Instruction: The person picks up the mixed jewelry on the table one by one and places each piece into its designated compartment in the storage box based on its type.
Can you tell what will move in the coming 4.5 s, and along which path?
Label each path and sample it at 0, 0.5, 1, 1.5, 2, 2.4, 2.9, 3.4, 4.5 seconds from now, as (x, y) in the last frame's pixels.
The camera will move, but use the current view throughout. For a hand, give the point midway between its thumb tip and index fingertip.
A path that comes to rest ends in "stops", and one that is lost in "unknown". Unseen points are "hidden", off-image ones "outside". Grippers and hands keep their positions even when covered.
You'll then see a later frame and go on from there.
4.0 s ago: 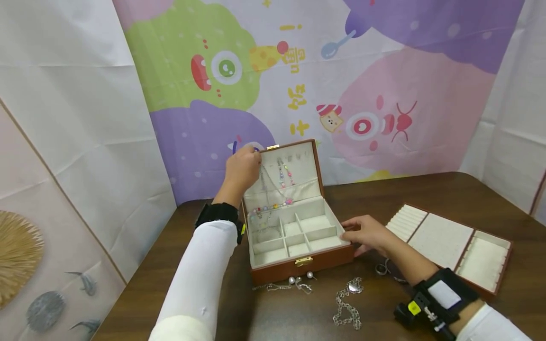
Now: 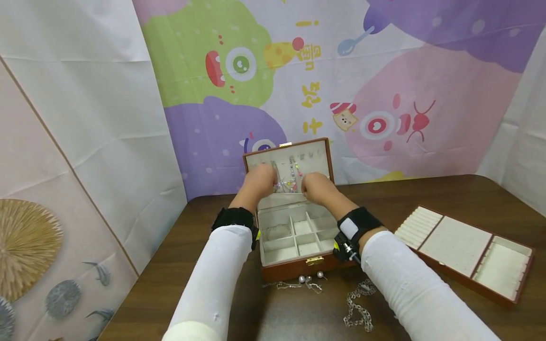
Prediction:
left hand: (270, 185) (270, 189) (276, 188) (279, 185) (278, 189) (280, 191) (282, 224) (295, 250) (298, 257)
right hand: (300, 193) (300, 189) (305, 185) (308, 188) (323, 194) (337, 205) (352, 229) (367, 254) (382, 270)

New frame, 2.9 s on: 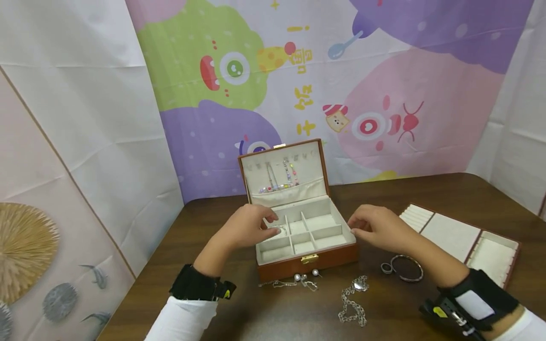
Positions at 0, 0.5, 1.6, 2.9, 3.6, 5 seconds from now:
small silver ring: (386, 268) (386, 268) (385, 271) (408, 232) (398, 229) (397, 234)
left hand: (276, 223) (289, 248) (292, 256) (370, 223) (378, 228) (375, 228)
right hand: (344, 227) (359, 251) (375, 266) (397, 231) (386, 225) (386, 230)

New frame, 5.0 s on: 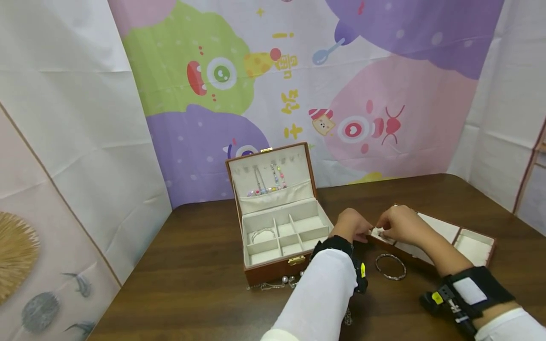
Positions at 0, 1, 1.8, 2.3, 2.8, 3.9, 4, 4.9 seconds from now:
silver chain necklace with round pendant: (348, 317) (348, 317) (348, 317) (348, 317) (348, 317) (331, 309) (331, 309) (328, 296)
left hand: (361, 228) (360, 229) (360, 224) (348, 225) (330, 241) (312, 270) stops
right hand: (371, 230) (375, 233) (367, 231) (358, 240) (347, 248) (333, 284) (332, 285) (332, 254)

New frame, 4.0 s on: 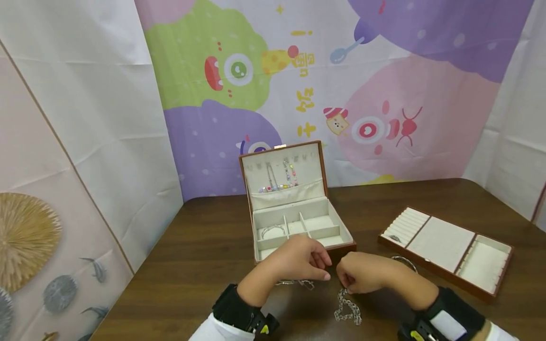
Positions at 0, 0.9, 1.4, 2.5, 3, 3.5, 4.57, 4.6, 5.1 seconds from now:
silver chain necklace with round pendant: (346, 306) (350, 291) (338, 264) (332, 263) (327, 269) (331, 284) (351, 269) (350, 269) (339, 271)
left hand: (323, 268) (326, 269) (330, 256) (315, 229) (322, 235) (326, 244) (342, 260) (341, 260) (323, 236)
right hand: (342, 284) (344, 253) (339, 235) (338, 232) (329, 255) (327, 255) (349, 221) (350, 220) (344, 239)

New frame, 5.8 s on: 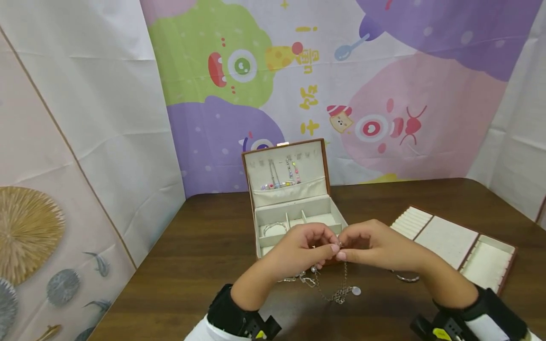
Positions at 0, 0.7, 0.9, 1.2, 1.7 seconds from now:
silver chain necklace with round pendant: (338, 286) (345, 284) (344, 280) (343, 246) (326, 191)
left hand: (332, 246) (329, 243) (325, 236) (308, 227) (256, 219)
right hand: (332, 251) (329, 249) (328, 240) (329, 200) (317, 136)

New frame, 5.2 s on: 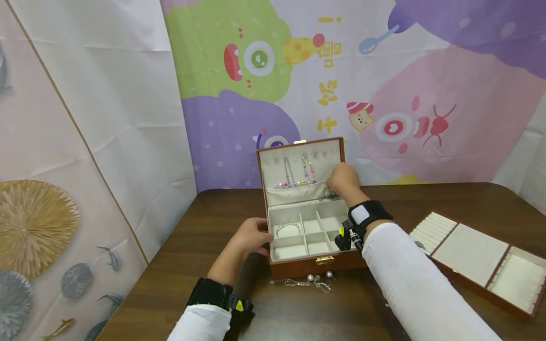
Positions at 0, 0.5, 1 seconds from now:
silver chain necklace with round pendant: (329, 195) (328, 182) (327, 180)
right hand: (324, 183) (321, 145) (318, 150)

